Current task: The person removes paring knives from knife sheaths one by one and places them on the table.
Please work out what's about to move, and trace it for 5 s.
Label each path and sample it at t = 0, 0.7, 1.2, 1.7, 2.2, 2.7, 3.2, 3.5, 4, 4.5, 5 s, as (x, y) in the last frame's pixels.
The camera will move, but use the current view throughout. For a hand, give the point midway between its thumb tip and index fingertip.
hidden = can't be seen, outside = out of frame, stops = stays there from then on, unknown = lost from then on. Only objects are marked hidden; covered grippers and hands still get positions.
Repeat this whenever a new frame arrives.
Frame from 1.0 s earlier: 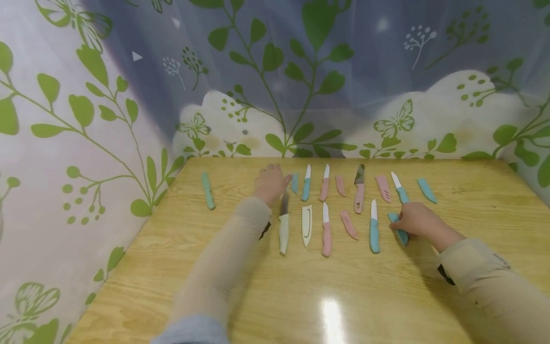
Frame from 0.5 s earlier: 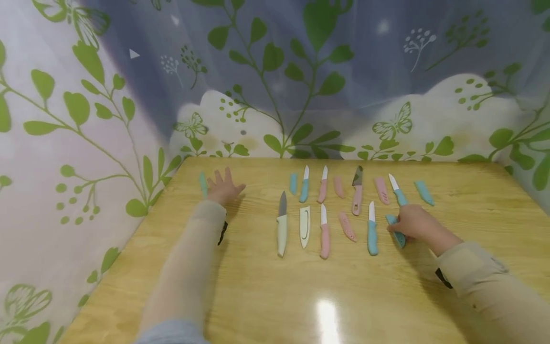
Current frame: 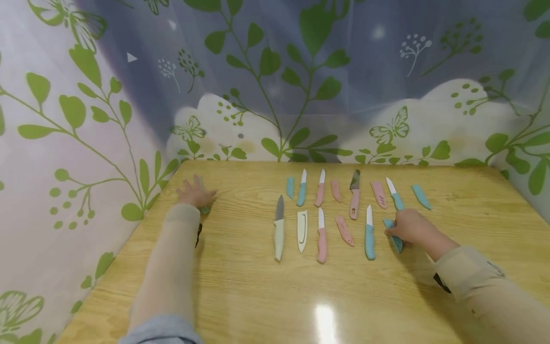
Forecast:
green-handled paring knife: (205, 207) hidden hidden (226, 186) (290, 190) (323, 216) (333, 221) (336, 223) stops
green knife sheath: (200, 185) (200, 185) (203, 185) (237, 177) (310, 182) (343, 214) (348, 221) (351, 223) stops
left hand: (209, 183) (205, 192) (203, 200) (231, 187) (286, 193) (324, 216) (333, 223) (336, 224) stops
right hand: (385, 233) (385, 233) (385, 230) (375, 203) (349, 206) (341, 210) (339, 222) (343, 224) stops

